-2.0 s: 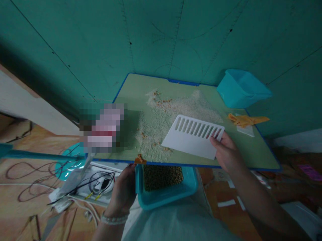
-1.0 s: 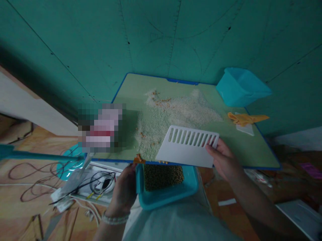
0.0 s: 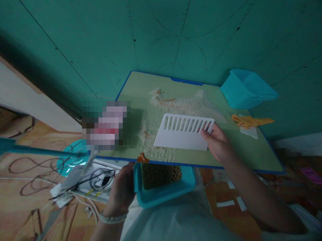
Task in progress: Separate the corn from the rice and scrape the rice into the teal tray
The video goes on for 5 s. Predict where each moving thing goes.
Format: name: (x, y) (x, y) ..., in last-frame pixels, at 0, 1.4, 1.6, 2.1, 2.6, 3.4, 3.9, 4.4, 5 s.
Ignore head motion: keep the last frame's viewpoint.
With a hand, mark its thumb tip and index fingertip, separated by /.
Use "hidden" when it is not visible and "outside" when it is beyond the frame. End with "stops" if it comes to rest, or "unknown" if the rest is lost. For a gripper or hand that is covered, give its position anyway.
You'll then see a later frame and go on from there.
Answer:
white slotted scraper: (184, 132) (182, 140) (181, 143) (186, 146) (229, 129) (211, 148) (207, 124) (206, 128) (203, 132)
teal tray with corn: (165, 183) (165, 183) (165, 183) (165, 184) (175, 186) (177, 185) (174, 185) stops
left hand: (136, 166)/(135, 169) (137, 164)/(134, 169) (136, 164)/(136, 167) (136, 164)/(138, 165) (149, 168)/(148, 156) (151, 166)/(148, 163) unknown
right hand: (199, 129)/(200, 125) (198, 137)/(197, 134) (197, 139)/(194, 136) (204, 141)/(201, 137) (240, 131)/(245, 123) (229, 147)/(225, 141) (221, 124)/(224, 119) (222, 127)/(224, 123) (220, 130)/(220, 126)

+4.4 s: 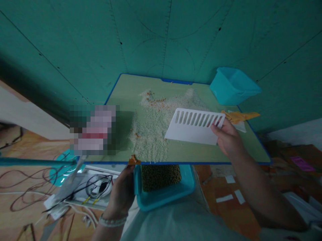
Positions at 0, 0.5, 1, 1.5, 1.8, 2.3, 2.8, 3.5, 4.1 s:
white slotted scraper: (195, 127) (193, 131) (193, 134) (193, 140) (195, 143) (196, 142) (196, 147) (164, 146) (203, 123)
right hand: (209, 125)/(212, 120) (208, 128)/(209, 124) (208, 132)/(209, 129) (209, 137)/(207, 134) (210, 140)/(208, 135) (212, 140)/(209, 136) (212, 144)/(209, 140) (181, 149)/(180, 149) (214, 128)/(217, 125)

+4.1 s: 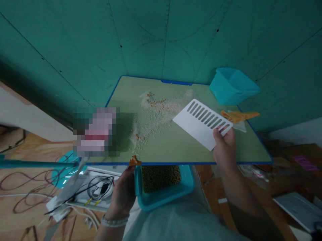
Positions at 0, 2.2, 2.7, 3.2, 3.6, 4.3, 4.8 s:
white slotted scraper: (203, 124) (161, 122) (163, 127) (153, 115) (149, 123) (142, 137) (148, 136)
teal tray with corn: (164, 186) (155, 186) (155, 186) (154, 186) (151, 185) (143, 186) (147, 186)
pile of mixed rice and corn: (166, 112) (166, 104) (166, 107) (183, 107) (179, 105) (166, 109) (167, 109)
left hand: (138, 171)/(133, 170) (129, 172)/(122, 175) (129, 172)/(124, 172) (126, 173)/(119, 175) (123, 176)/(120, 178) (111, 175)/(105, 182) (116, 174)/(112, 180)
right hand: (214, 129)/(217, 125) (174, 122)/(177, 118) (177, 125)/(180, 120) (165, 113)/(169, 111) (161, 119)/(165, 115) (153, 129)/(157, 126) (162, 130)/(163, 127)

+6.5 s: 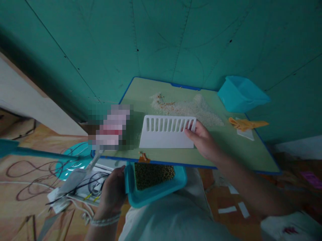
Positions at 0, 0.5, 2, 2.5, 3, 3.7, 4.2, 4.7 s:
white slotted scraper: (168, 132) (162, 142) (178, 128) (175, 135) (186, 140) (202, 134) (204, 138) (207, 136)
teal tray with corn: (155, 183) (151, 182) (158, 183) (160, 183) (164, 183) (163, 183) stops
left hand: (126, 170)/(125, 173) (122, 169)/(122, 171) (129, 171)/(127, 172) (131, 170)/(130, 173) (135, 169)/(134, 168) (143, 166)/(144, 160) unknown
right hand: (182, 130)/(184, 127) (176, 139)/(178, 137) (191, 124)/(192, 121) (188, 129)/(189, 127) (200, 135)/(199, 132) (216, 134)/(215, 130) (218, 138)/(217, 136) (220, 138)/(221, 133)

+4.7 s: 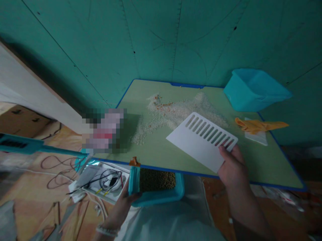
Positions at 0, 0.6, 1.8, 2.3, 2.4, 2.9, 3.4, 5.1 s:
white slotted scraper: (203, 141) (203, 140) (172, 109) (167, 111) (168, 110) (169, 113) (169, 117) (197, 131)
pile of mixed rice and corn: (176, 112) (176, 112) (172, 128) (178, 130) (177, 129) (178, 131) (187, 134) (168, 113)
right hand: (217, 144)/(220, 137) (218, 144)/(221, 138) (183, 105)/(188, 99) (177, 105)/(181, 99) (178, 104)/(182, 98) (180, 108)/(184, 103) (178, 112)/(183, 107) (213, 130)/(216, 124)

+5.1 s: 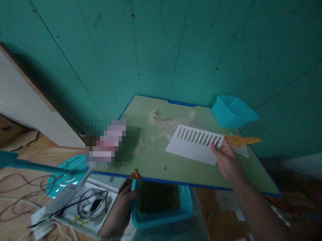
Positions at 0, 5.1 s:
white slotted scraper: (195, 144) (172, 122)
pile of mixed rice and corn: (170, 127) (168, 143)
left hand: (143, 197)/(146, 184) (139, 189)/(143, 189)
right hand: (208, 144)/(210, 139) (183, 118)/(185, 119)

